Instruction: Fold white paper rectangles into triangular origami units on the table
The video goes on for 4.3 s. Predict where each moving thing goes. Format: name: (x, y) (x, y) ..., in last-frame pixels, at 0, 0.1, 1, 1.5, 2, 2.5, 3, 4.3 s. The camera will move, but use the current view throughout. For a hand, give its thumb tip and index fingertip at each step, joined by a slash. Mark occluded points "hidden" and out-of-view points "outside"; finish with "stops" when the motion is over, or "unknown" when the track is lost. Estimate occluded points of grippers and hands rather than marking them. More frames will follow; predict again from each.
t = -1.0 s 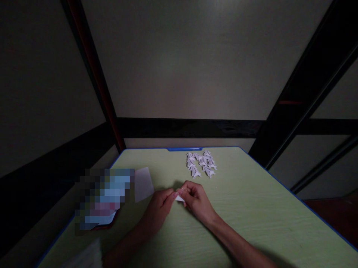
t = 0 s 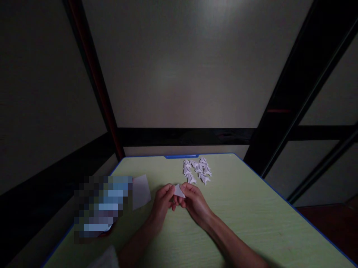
white paper rectangle: (179, 192) (180, 193) (180, 198) (175, 194) (178, 207) (180, 204) (183, 201) (180, 215)
left hand: (177, 187)/(177, 197) (179, 186)/(177, 197) (175, 194)/(176, 208) (173, 196)/(168, 208) (178, 203)/(179, 213) (176, 199)/(176, 208) (181, 203)/(182, 203) (187, 219)/(182, 221)
right hand: (181, 186)/(182, 196) (182, 186)/(182, 194) (179, 192)/(183, 201) (174, 206)/(184, 210) (172, 220)/(174, 226) (183, 193)/(185, 207) (187, 188)/(191, 198) (178, 200)/(182, 215)

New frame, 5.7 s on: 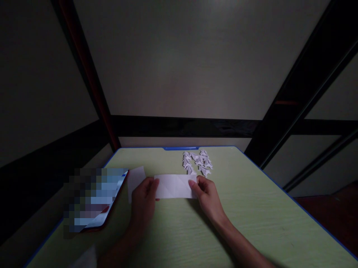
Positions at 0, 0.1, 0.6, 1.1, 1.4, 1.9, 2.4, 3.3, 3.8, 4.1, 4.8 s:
white paper rectangle: (175, 186) (175, 186) (183, 207) (186, 199) (179, 195) (182, 204) (180, 206) (184, 211) (181, 212) (183, 211) (186, 211)
left hand: (159, 181)/(160, 187) (158, 180)/(160, 186) (171, 187)/(171, 193) (175, 192)/(174, 191) (172, 189)/(171, 190) (176, 188)/(181, 191) (177, 193)/(177, 196) (181, 195)/(182, 201) (179, 195)/(179, 193) (179, 193)/(178, 205) (179, 196)/(178, 203)
right hand: (190, 180)/(197, 191) (190, 180)/(197, 191) (179, 200)/(181, 197) (183, 186)/(182, 194) (188, 180)/(184, 180) (184, 187)/(184, 193) (181, 192)/(180, 193) (179, 198)/(181, 194) (181, 191)/(182, 193) (180, 190)/(181, 195) (182, 187)/(182, 192)

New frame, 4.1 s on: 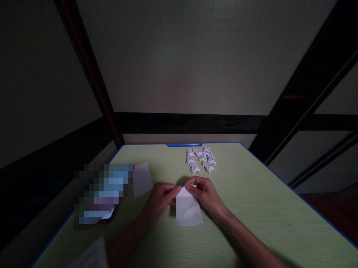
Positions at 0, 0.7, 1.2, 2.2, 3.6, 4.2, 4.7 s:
left hand: (183, 188)/(183, 200) (183, 191)/(182, 198) (182, 190)/(181, 197) (180, 187)/(179, 194) (183, 190)/(180, 198) (178, 186)/(177, 194) (180, 188)/(178, 196)
right hand: (184, 185)/(186, 190) (186, 182)/(187, 187) (189, 185)/(187, 183) (191, 190)/(195, 194) (187, 185)/(190, 197) (188, 186)/(193, 195) (192, 181)/(192, 184)

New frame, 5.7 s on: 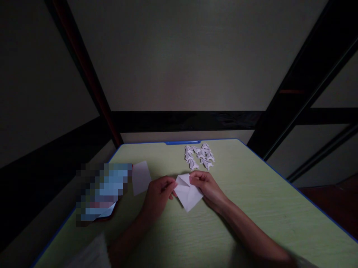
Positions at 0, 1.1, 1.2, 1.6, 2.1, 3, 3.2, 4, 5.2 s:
white paper rectangle: (187, 192) (190, 194) (187, 194) (185, 197) (187, 204) (185, 208) (185, 205) (180, 190) (182, 187)
left hand: (177, 184)/(178, 187) (181, 186)/(179, 186) (179, 184)/(178, 185) (179, 186)/(179, 188) (181, 188)/(181, 189) (182, 190)/(179, 194) (180, 186)/(176, 191) (171, 179)/(171, 184) (176, 183)/(180, 182)
right hand: (187, 178)/(188, 182) (191, 179)/(191, 177) (191, 178)/(192, 177) (190, 180)/(191, 181) (185, 185)/(188, 192) (183, 184)/(189, 195) (181, 188)/(186, 195) (182, 191)/(188, 186) (179, 188)/(184, 187)

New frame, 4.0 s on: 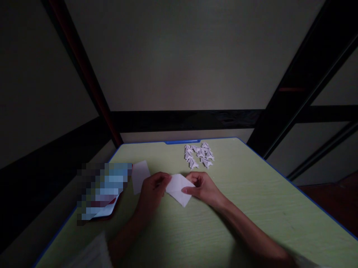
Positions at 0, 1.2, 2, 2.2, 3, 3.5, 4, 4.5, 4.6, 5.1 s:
left hand: (171, 178)/(171, 183) (176, 182)/(179, 181) (179, 182)/(183, 186) (178, 184)/(178, 181) (179, 187)/(178, 188) (182, 185)/(184, 182) (180, 183)/(181, 186) (177, 181)/(178, 183) (176, 179)/(177, 185) (173, 178)/(175, 185)
right hand: (182, 190)/(188, 185) (179, 187)/(184, 185) (184, 178)/(184, 190) (182, 180)/(182, 185) (179, 187)/(183, 190) (180, 181)/(186, 187) (185, 183)/(180, 179) (189, 186)/(180, 185) (189, 187)/(180, 185) (187, 182)/(183, 175)

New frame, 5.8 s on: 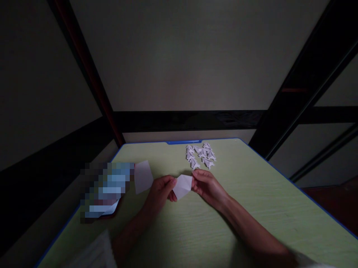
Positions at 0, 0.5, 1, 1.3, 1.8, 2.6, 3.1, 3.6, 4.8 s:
white paper rectangle: (182, 186) (183, 189) (184, 193) (184, 195) (180, 189) (182, 192) (183, 194) (183, 193) (181, 199)
left hand: (180, 180)/(178, 190) (181, 181)/(178, 191) (182, 183)/(180, 194) (184, 186)/(181, 196) (180, 181)/(177, 188) (182, 182)/(179, 191) (185, 184)/(180, 194) (184, 185)/(178, 194) (184, 188)/(180, 197)
right hand: (192, 174)/(195, 181) (190, 178)/(192, 183) (186, 185)/(187, 187) (185, 189)/(187, 189) (184, 181)/(187, 190) (185, 180)/(187, 190) (184, 182)/(186, 193) (184, 183)/(186, 190) (181, 189)/(186, 193)

